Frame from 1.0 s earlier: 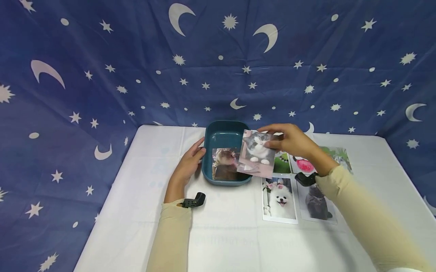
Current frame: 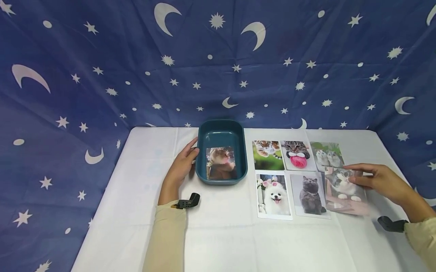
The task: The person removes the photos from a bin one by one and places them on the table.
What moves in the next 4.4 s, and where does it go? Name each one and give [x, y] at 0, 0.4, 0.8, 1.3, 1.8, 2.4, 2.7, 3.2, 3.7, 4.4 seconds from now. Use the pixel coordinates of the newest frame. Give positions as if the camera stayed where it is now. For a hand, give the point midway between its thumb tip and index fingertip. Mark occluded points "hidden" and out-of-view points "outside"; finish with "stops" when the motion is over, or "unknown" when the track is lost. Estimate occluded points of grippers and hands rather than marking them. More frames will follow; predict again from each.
brown cat photo: [221, 163] [221, 163] [221, 163] [221, 163] [221, 163] [221, 163] [221, 163] [221, 163] [220, 163] [271, 152]
right hand: [345, 173] [341, 180] [342, 179] [317, 163] [235, 144] [207, 140] [207, 146] [209, 151] [209, 151] [265, 134]

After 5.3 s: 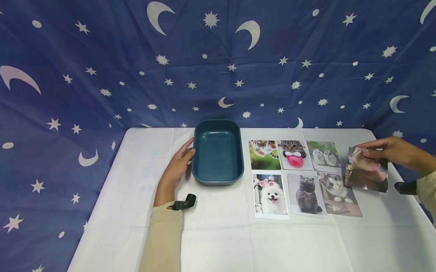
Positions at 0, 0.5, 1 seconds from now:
right hand: [356, 151] [353, 158] [349, 156]

